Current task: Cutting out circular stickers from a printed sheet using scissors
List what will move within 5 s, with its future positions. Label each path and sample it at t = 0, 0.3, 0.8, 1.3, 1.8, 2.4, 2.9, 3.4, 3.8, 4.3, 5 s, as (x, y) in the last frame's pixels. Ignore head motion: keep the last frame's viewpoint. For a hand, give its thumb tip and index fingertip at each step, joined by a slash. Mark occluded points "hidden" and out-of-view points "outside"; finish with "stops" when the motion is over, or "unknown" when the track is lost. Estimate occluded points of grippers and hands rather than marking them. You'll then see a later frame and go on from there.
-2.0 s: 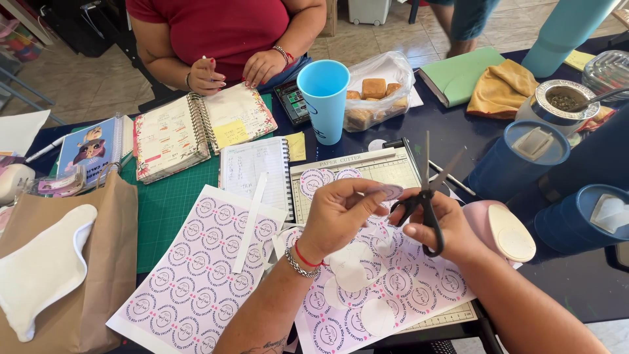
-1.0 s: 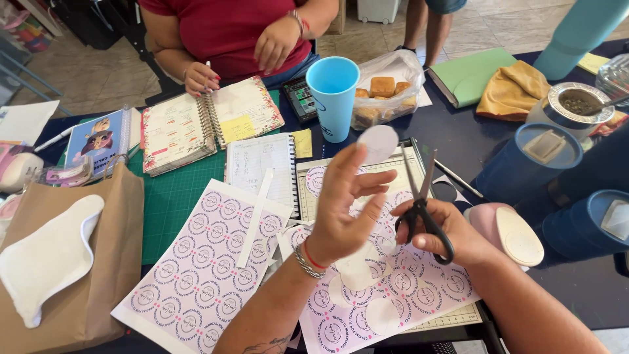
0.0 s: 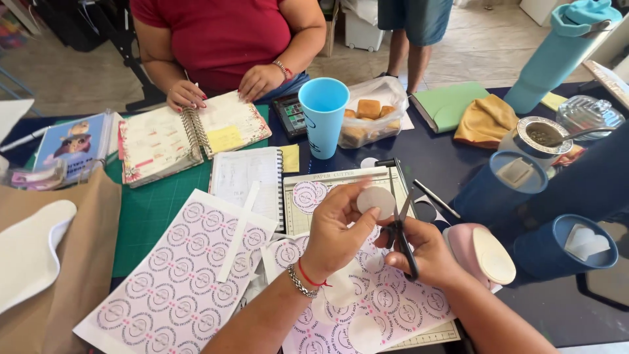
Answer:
round printed sticker with white back: (376, 204) (378, 212) (376, 213) (376, 215) (377, 215) (378, 216) (378, 216) (377, 215) (375, 216) stops
left hand: (377, 213)/(366, 176) (382, 214)/(380, 195) (381, 212)/(378, 199) stops
right hand: (385, 263)/(380, 227) (379, 261)/(381, 239) (375, 260)/(383, 243) (376, 259)/(385, 245) (375, 258)/(387, 246) (378, 256)/(385, 247) (381, 255)/(387, 248) (383, 255)/(392, 250) (384, 255)/(391, 247) (382, 257)/(387, 238) (381, 258)/(385, 237)

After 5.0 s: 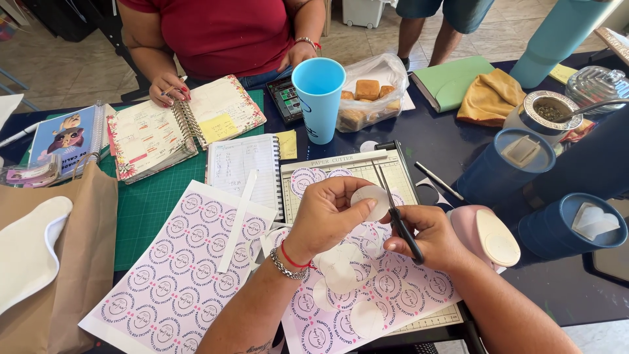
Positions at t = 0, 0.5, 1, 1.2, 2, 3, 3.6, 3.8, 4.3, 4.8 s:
black-handled scissors: (394, 210) (392, 212) (391, 214) (391, 214) (431, 192) (401, 209) stops
round printed sticker with white back: (371, 203) (368, 204) (364, 206) (363, 206) (387, 205) (379, 200) stops
left hand: (376, 204)/(376, 186) (373, 206)/(373, 189) (369, 206)/(371, 191) (368, 208)/(370, 191) (378, 210)/(386, 211) (380, 206)/(380, 180) stops
right hand: (382, 245)/(386, 223) (385, 247)/(388, 226) (386, 250)/(389, 229) (386, 250)/(389, 229) (404, 227)/(401, 197) (385, 247)/(386, 231) (382, 249)/(386, 236) (382, 248)/(387, 236) (384, 245)/(392, 236) (386, 243)/(394, 235)

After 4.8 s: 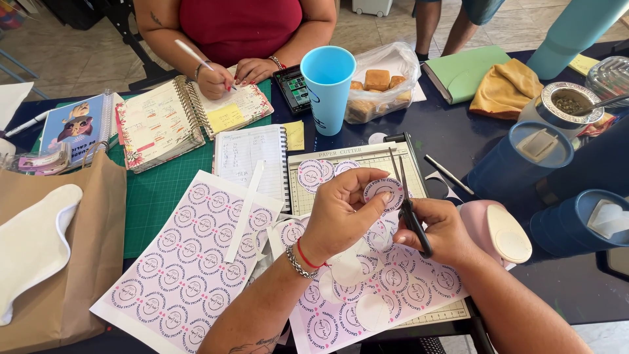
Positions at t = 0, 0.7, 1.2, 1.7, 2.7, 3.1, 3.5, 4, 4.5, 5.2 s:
round printed sticker with white back: (383, 195) (382, 194) (380, 193) (379, 192) (381, 192) (379, 191) (382, 185) (390, 176) (391, 187) (392, 189)
right hand: (393, 238)/(402, 230) (392, 239)/(396, 216) (393, 239)/(395, 216) (391, 240)/(392, 215) (391, 239)/(394, 220) (393, 236)/(392, 210) (394, 234)/(393, 205) (405, 231)/(393, 202) (395, 235)/(396, 222) (396, 235)/(399, 224)

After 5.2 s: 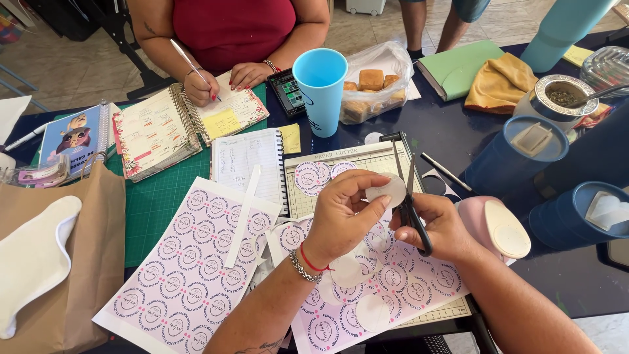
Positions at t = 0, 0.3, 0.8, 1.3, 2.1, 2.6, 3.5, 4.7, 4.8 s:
black-handled scissors: (407, 200) (405, 200) (407, 200) (403, 201) (400, 195) (398, 194) (395, 195) (400, 199) (400, 199)
left hand: (384, 198)/(385, 180) (385, 198)/(386, 180) (386, 194)/(387, 178) (385, 199)/(384, 183) (398, 195)/(399, 185) (397, 195)/(397, 183) (389, 196)/(383, 181) (395, 200)/(393, 190) (396, 201)/(393, 189)
right hand: (392, 235)/(396, 224) (389, 235)/(394, 225) (390, 233)/(394, 225) (391, 234)/(394, 225) (388, 227)/(388, 217) (388, 225)/(396, 221) (388, 224)/(384, 205) (389, 231)/(391, 222) (390, 231)/(392, 223)

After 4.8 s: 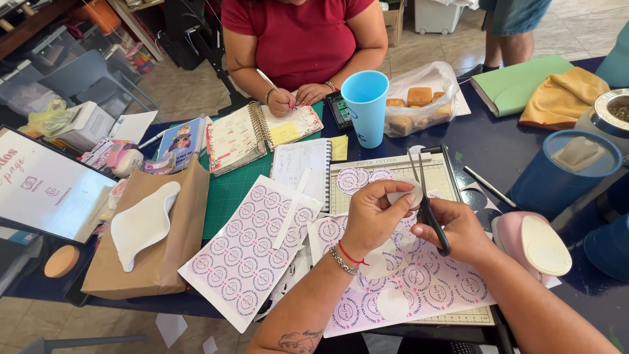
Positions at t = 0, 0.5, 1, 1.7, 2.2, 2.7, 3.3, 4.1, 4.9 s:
round printed sticker with white back: (405, 194) (403, 194) (402, 194) (401, 195) (399, 196) (396, 196) (340, 175) (349, 177) (367, 180)
left hand: (412, 198)/(411, 188) (412, 196)/(412, 186) (411, 198)/(410, 186) (408, 198)/(409, 187) (404, 199)/(406, 187) (402, 199)/(406, 189) (346, 178)/(347, 164) (346, 174)/(347, 167) (362, 178)/(363, 174)
right hand: (411, 229)/(416, 223) (408, 229)/(409, 213) (407, 229)/(409, 212) (411, 232)/(413, 217) (410, 233)/(414, 219) (411, 234)/(414, 222) (420, 237)/(418, 213) (420, 238)/(415, 218) (417, 221)/(411, 203)

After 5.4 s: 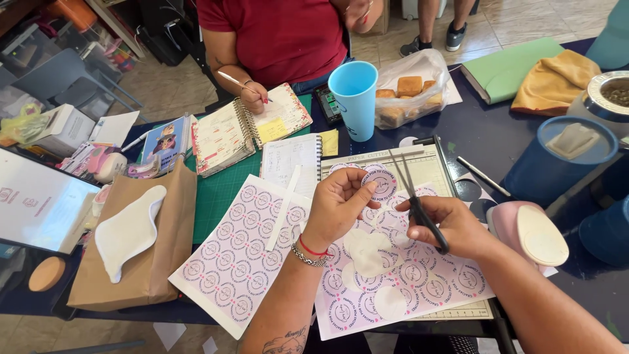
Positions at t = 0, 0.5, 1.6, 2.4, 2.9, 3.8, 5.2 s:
round printed sticker with white back: (379, 185) (393, 191) (394, 192) (391, 193) (389, 193) (385, 195) (374, 198)
left hand: (373, 185)/(373, 180) (387, 190)/(387, 184) (389, 191)/(387, 189) (386, 192)/(384, 190) (384, 193)/(382, 189) (379, 194)/(377, 188) (369, 196)/(372, 190)
right hand: (407, 233)/(401, 207) (406, 233)/(405, 216) (405, 230)/(410, 216) (404, 232)/(408, 213) (404, 232)/(407, 215) (403, 237)/(406, 220) (403, 245)/(405, 226)

